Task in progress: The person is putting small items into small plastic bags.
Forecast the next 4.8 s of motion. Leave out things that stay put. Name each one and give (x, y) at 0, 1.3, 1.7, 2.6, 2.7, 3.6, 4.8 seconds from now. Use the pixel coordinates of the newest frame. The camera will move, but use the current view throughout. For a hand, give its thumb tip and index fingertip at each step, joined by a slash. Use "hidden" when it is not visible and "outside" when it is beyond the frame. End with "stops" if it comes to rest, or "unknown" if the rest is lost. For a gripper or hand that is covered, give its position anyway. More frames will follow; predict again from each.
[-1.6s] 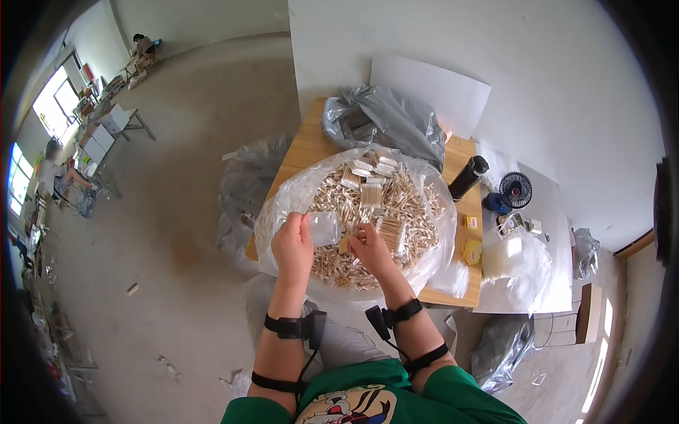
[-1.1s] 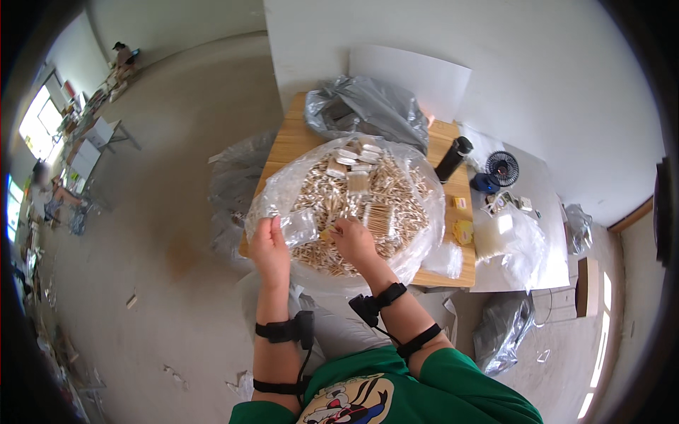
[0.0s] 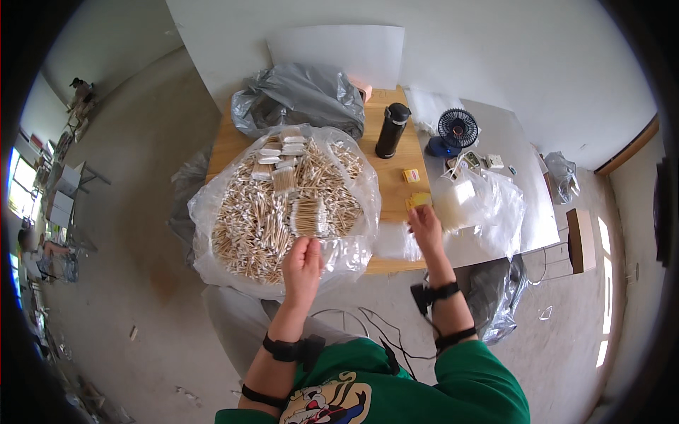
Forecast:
small clear plastic bag: (284, 180) (284, 180) (284, 180) (301, 184) (304, 193) (300, 228) (305, 225)
bundle of cotton swabs: (284, 180) (284, 180) (284, 180) (301, 184) (304, 193) hidden hidden
left hand: (317, 240)/(321, 248) (306, 255)/(294, 229) (295, 258)/(283, 229) (303, 249)/(297, 232) (300, 239)/(291, 224) (303, 230)/(304, 237) (311, 238)/(300, 238)
right hand: (409, 212)/(413, 211) (380, 246)/(386, 227) (352, 205)/(347, 200) (307, 185)/(316, 176) (315, 189)/(322, 182) (312, 224)/(311, 219) (327, 219)/(323, 217)

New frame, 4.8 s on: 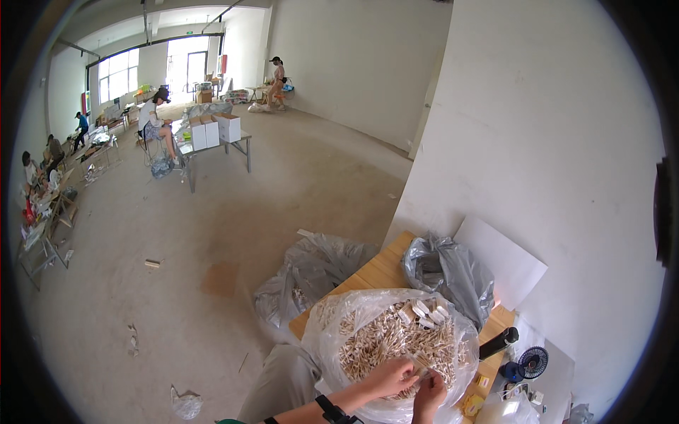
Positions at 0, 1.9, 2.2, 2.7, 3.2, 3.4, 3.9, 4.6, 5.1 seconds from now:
small clear plastic bag: (420, 371) (408, 362) (407, 368) (402, 371) (398, 367) (398, 367) (396, 365) (372, 341) (369, 348)
yellow paper label: hidden (407, 362) (406, 368) (404, 372) (400, 368) (399, 368) (397, 366) (405, 360) (389, 365)
left hand: (415, 381)/(406, 375) (398, 353)/(391, 353) (400, 355)/(389, 361) (397, 355)/(386, 362) (389, 352)/(381, 358) (392, 353)/(383, 360) (390, 353)/(385, 357) (356, 327)/(350, 333) (352, 333)/(346, 339)
right hand: (428, 376)/(426, 373) (422, 365)/(420, 362) (420, 369)/(419, 366) (404, 368)/(409, 365) (414, 361)/(411, 363) (410, 362)/(409, 363) (410, 361)/(404, 365) (434, 355)/(430, 359) (388, 368)/(402, 362)

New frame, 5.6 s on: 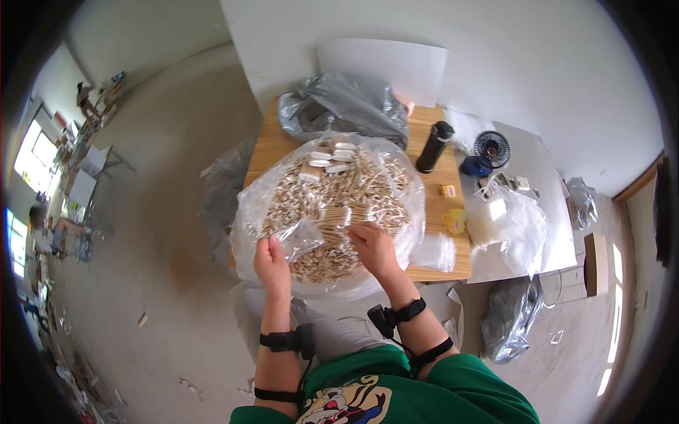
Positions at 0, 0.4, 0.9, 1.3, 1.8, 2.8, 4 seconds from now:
small clear plastic bag: (300, 238) (308, 232) (329, 232) (372, 249) (392, 252) hidden hidden
yellow paper label: (351, 232) (391, 228) (450, 214) (449, 216) hidden hidden hidden
left hand: (272, 237)/(275, 251) (285, 236)/(285, 239) (304, 233)/(306, 235) (357, 242)/(357, 242) (378, 249)/(375, 244) (338, 241)/(333, 218) (347, 237)/(346, 215)
right hand: (353, 234)/(351, 230) (388, 233)/(387, 229) (455, 220)/(454, 214) (452, 219)/(456, 212) (451, 260)/(459, 249) (431, 246)/(434, 232) (327, 172)/(320, 159)

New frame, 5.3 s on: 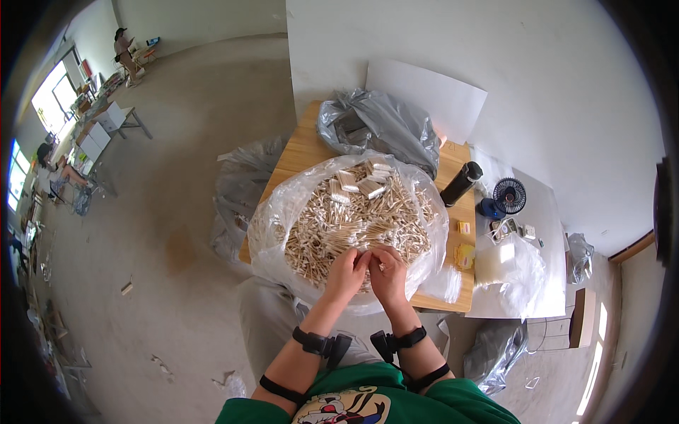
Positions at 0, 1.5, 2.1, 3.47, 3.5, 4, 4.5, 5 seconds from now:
small clear plastic bag: (366, 258) (363, 261) (370, 262) (363, 262) (364, 262) (357, 251) (344, 250) (315, 245)
yellow paper label: hidden hidden hidden hidden hidden (363, 251) (359, 250) (350, 244)
bundle of cotton swabs: hidden hidden hidden (365, 266) (365, 266) (364, 253) (365, 250) (355, 242)
left hand: (368, 254)/(361, 260) (363, 269)/(357, 268) (358, 264)/(353, 263) (358, 250)/(352, 250) (358, 249)/(351, 250) (337, 238)/(336, 246) (325, 234)/(320, 246) (299, 230)/(295, 238)
right hand: (372, 256)/(372, 251) (368, 271)/(371, 260) (382, 260)/(390, 249) (371, 243)/(368, 245) (372, 241)/(368, 244) (382, 242)/(375, 246) (383, 236)/(378, 244) (367, 243)/(373, 232)

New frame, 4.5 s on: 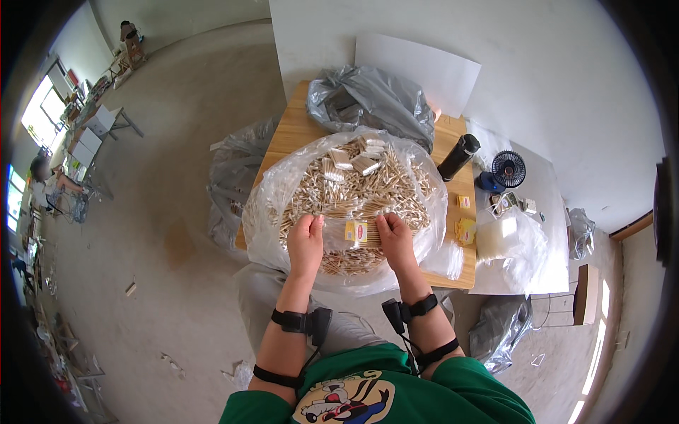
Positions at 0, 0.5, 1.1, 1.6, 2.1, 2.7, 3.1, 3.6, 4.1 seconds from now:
small clear plastic bag: (342, 231) (311, 228) (321, 239) (355, 251) (430, 278) hidden hidden hidden hidden
yellow paper label: (356, 230) (347, 224) (400, 223) (464, 232) hidden hidden hidden hidden hidden
bundle of cotton swabs: (363, 230) (353, 222) (383, 219) (383, 219) (383, 219) (383, 219) hidden hidden hidden
small clear plastic bag: (339, 159) (339, 159) (339, 159) (339, 159) (339, 159) (339, 159) (339, 159) (342, 161) (353, 154)
bundle of cotton swabs: (339, 159) (339, 159) (339, 159) (339, 159) (339, 159) (339, 159) (339, 159) (342, 161) (353, 154)
left hand: (320, 216)/(316, 229) (293, 214)/(290, 222) (301, 223)/(301, 230) (334, 230)/(334, 238) (423, 261)/(420, 264) (354, 233)/(348, 229) (345, 191)/(339, 185) (353, 175)/(344, 161) (357, 170)/(354, 161)
right hand: (381, 215)/(377, 223) (365, 222)/(371, 211) (405, 227)/(406, 225) (465, 234)/(468, 239) (451, 269)/(446, 263) (436, 257)/(446, 242) (425, 258)/(433, 241) (422, 264)/(431, 247) (432, 254)/(440, 238)

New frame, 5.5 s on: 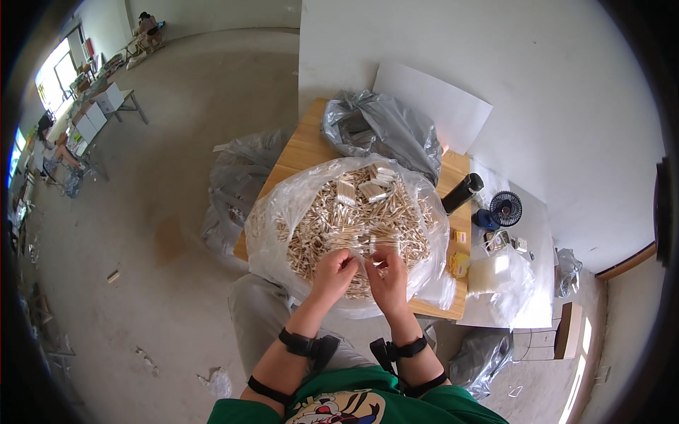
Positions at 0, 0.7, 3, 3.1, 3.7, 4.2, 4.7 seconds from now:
small clear plastic bag: (363, 261) (373, 270) (358, 257) (351, 248) (355, 253) (352, 250) (337, 241)
yellow paper label: hidden hidden (356, 260) (350, 251) (356, 255) (359, 254) (342, 241)
bundle of cotton swabs: hidden hidden (362, 262) (356, 252) (360, 255) (368, 253) (379, 237)
left hand: (356, 262)/(353, 267) (369, 273)/(363, 272) (349, 245)/(341, 249) (341, 238)/(336, 246) (334, 245)/(339, 247) (333, 245)/(332, 253) (319, 235)/(319, 234)
right hand: (371, 262)/(379, 248) (386, 263)/(383, 255) (376, 236)/(376, 233) (381, 247)/(371, 245) (379, 245)/(376, 249) (388, 238)/(383, 246) (378, 242)/(381, 236)

